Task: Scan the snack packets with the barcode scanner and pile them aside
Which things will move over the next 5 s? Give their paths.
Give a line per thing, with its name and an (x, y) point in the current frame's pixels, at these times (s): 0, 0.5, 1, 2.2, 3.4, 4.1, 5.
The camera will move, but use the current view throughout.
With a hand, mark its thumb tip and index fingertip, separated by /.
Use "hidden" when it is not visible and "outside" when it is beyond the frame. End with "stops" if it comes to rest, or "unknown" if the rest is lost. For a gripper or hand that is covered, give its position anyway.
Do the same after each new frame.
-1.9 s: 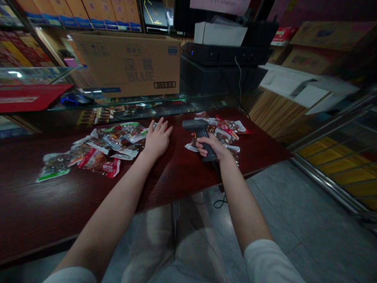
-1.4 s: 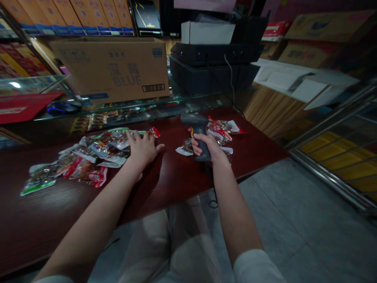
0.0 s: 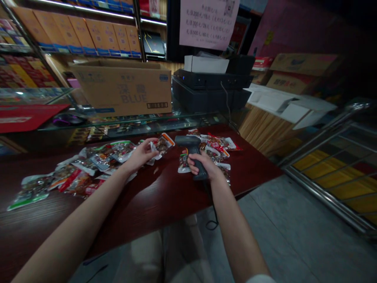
black handheld barcode scanner: (193, 151) (191, 152) (230, 145) (213, 154) (218, 154) (225, 152) (216, 156)
green-topped snack packet: (184, 163) (184, 163) (184, 163) (180, 142) (164, 158) hidden hidden
white-edged snack packet: hidden hidden hidden hidden hidden (199, 150) (181, 146)
left hand: (160, 152)/(159, 141) (158, 152)/(158, 141) (142, 147)/(141, 137) (180, 144)/(177, 139) (164, 144)/(163, 140) (196, 153)/(193, 151) (178, 149)/(176, 144)
right hand: (189, 155)/(185, 152) (184, 158)/(185, 156) (225, 147)/(225, 149) (208, 157)/(207, 154) (215, 157)/(209, 154) (221, 154)/(216, 152) (214, 161)/(208, 157)

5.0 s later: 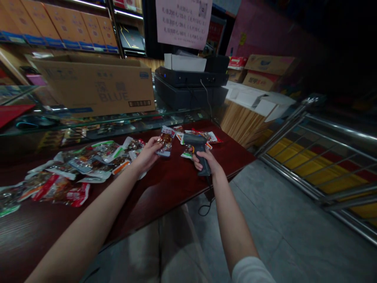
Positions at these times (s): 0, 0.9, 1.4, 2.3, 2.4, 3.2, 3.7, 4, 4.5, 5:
black handheld barcode scanner: (199, 149) (198, 150) (214, 143) (212, 142) (211, 143) (195, 150) (206, 146) (214, 143) (226, 154) (217, 152)
green-and-white snack packet: hidden hidden (193, 152) (188, 145) (181, 141) (168, 139) (146, 148) (144, 150) (140, 152) hidden
green-topped snack packet: hidden hidden hidden hidden hidden hidden (183, 151) (183, 151) (184, 148) (175, 138)
left hand: (163, 144)/(161, 140) (160, 143)/(162, 138) (132, 145)/(131, 137) (187, 150)/(182, 146) (177, 143)/(174, 141) (165, 137)/(165, 134) (144, 144)/(143, 140) (150, 158)/(151, 150) (187, 151)/(179, 145) (172, 144)/(171, 136)
right hand: (196, 153)/(191, 150) (196, 155)/(192, 152) (213, 143)/(210, 144) (210, 144)/(206, 144) (209, 145)/(204, 143) (192, 155)/(191, 153) (204, 150)/(200, 148) (213, 146)/(211, 150) (222, 154)/(223, 158) (213, 153)/(214, 158)

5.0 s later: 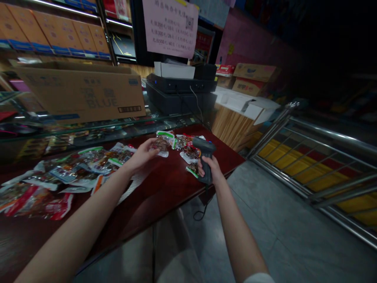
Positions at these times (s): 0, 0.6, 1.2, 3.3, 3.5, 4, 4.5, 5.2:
black handheld barcode scanner: (206, 156) (178, 158) (201, 158) (190, 157) (189, 158) (188, 158) (197, 150) (209, 152)
green-topped snack packet: (163, 143) (150, 148) (112, 153) (111, 159) stops
green-and-white snack packet: (194, 170) (194, 170) (194, 170) (152, 144) (153, 143) (151, 145) (136, 157) (155, 159)
left hand: (162, 149)/(161, 140) (151, 155)/(151, 146) (112, 152)/(109, 151) (156, 155)/(156, 141) (156, 154)/(156, 140) (153, 151)/(156, 141) (135, 155)/(139, 152) (191, 158)/(185, 149)
right hand: (201, 157)/(203, 161) (172, 161)/(172, 161) (197, 157)/(197, 159) (187, 160)/(185, 159) (186, 160)/(183, 159) (186, 162)/(183, 160) (194, 151)/(193, 152) (207, 150)/(204, 150)

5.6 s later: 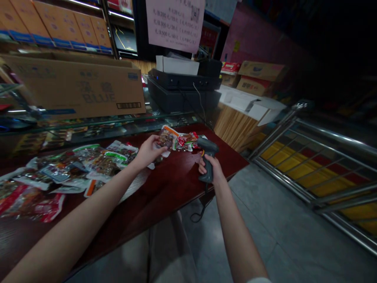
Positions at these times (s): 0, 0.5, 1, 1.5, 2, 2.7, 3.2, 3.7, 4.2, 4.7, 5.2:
black handheld barcode scanner: (207, 155) (179, 159) (182, 161) (202, 152) (205, 153) (201, 153) (181, 154) (185, 152) (205, 149) stops
orange-topped snack packet: (167, 139) (149, 145) (149, 146) (143, 148) (137, 149) (137, 149) hidden hidden hidden hidden hidden
red snack packet: (187, 140) (187, 140) (187, 140) (187, 140) (187, 140) (175, 137) (154, 143) (152, 145) (145, 149) (139, 147) (139, 147)
left hand: (167, 148)/(163, 142) (151, 153)/(148, 150) (151, 154)/(148, 150) (155, 160)/(159, 150) (170, 147)/(166, 140) (172, 148)/(171, 130) (153, 156)/(150, 138) (152, 156)/(147, 138) (143, 152)/(144, 143) (162, 145)/(157, 144) (168, 138)/(164, 134)
right hand: (204, 155)/(200, 153) (172, 162)/(172, 161) (177, 163)/(176, 160) (199, 153)/(197, 153) (202, 151)/(200, 151) (198, 153)/(195, 153) (176, 157)/(174, 156) (181, 154)/(181, 154) (202, 149)/(203, 151) stops

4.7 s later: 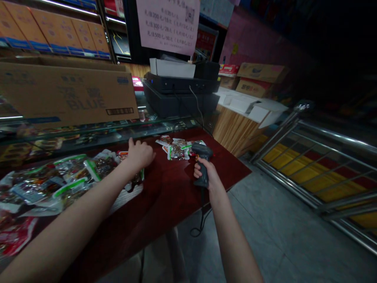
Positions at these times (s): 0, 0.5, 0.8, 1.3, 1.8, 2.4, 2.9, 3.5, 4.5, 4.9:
black handheld barcode scanner: (202, 160) (200, 159) (200, 160) (167, 178) (154, 181) (157, 178) (196, 160) (199, 161) (155, 171) (156, 175)
clear orange-trimmed snack packet: (164, 141) (162, 141) (156, 143) (137, 162) (135, 163) (137, 162) (114, 160) (116, 167) hidden hidden
green-and-white snack packet: (177, 153) (177, 153) (177, 153) (177, 153) (177, 153) (177, 153) (177, 153) (179, 154) (125, 154) (124, 156)
left hand: (155, 153)/(150, 152) (162, 145)/(158, 140) (153, 150)/(150, 142) (134, 175)/(132, 147) (133, 174)/(132, 150) (134, 175)/(134, 153) (118, 167)/(113, 153) (175, 157)/(174, 150) (118, 154)/(121, 152) (116, 157)/(120, 157)
right hand: (197, 157)/(199, 160) (196, 157)/(198, 160) (196, 158)/(198, 162) (159, 185)/(161, 180) (145, 188)/(148, 184) (149, 184)/(152, 180) (191, 161)/(195, 164) (195, 160)/(194, 161) (149, 174)/(147, 172) (148, 178)/(150, 177)

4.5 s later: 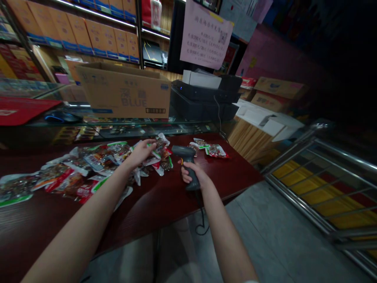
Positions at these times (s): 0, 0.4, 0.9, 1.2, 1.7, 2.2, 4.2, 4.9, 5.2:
black handheld barcode scanner: (187, 161) (187, 165) (214, 157) (219, 159) (220, 159) (220, 161) hidden (223, 149) (221, 149)
green-and-white snack packet: (158, 145) (157, 147) (151, 149) (150, 152) (149, 156) hidden hidden hidden hidden
white-edged snack packet: hidden (192, 148) (192, 148) (192, 148) (194, 149) (184, 149) (154, 157) hidden hidden
small green-and-white snack packet: (199, 143) (199, 143) (199, 143) (199, 143) (199, 143) (199, 143) (199, 143) (199, 142) (188, 138)
red-and-white snack packet: (216, 151) (216, 151) (216, 151) (216, 151) (216, 151) (216, 151) hidden (199, 162) (199, 162)
left hand: (159, 144)/(158, 143) (157, 146)/(157, 147) (157, 148)/(159, 143) (166, 151)/(166, 145) (195, 153)/(189, 139) (184, 155)/(184, 141) (154, 157)/(150, 154) (199, 146)/(192, 142) (190, 146)/(187, 141)
right hand: (184, 162)/(180, 162) (183, 166)/(181, 166) (211, 157)/(210, 158) (217, 159)/(215, 160) (218, 158)/(216, 159) (217, 160)/(213, 160) unknown

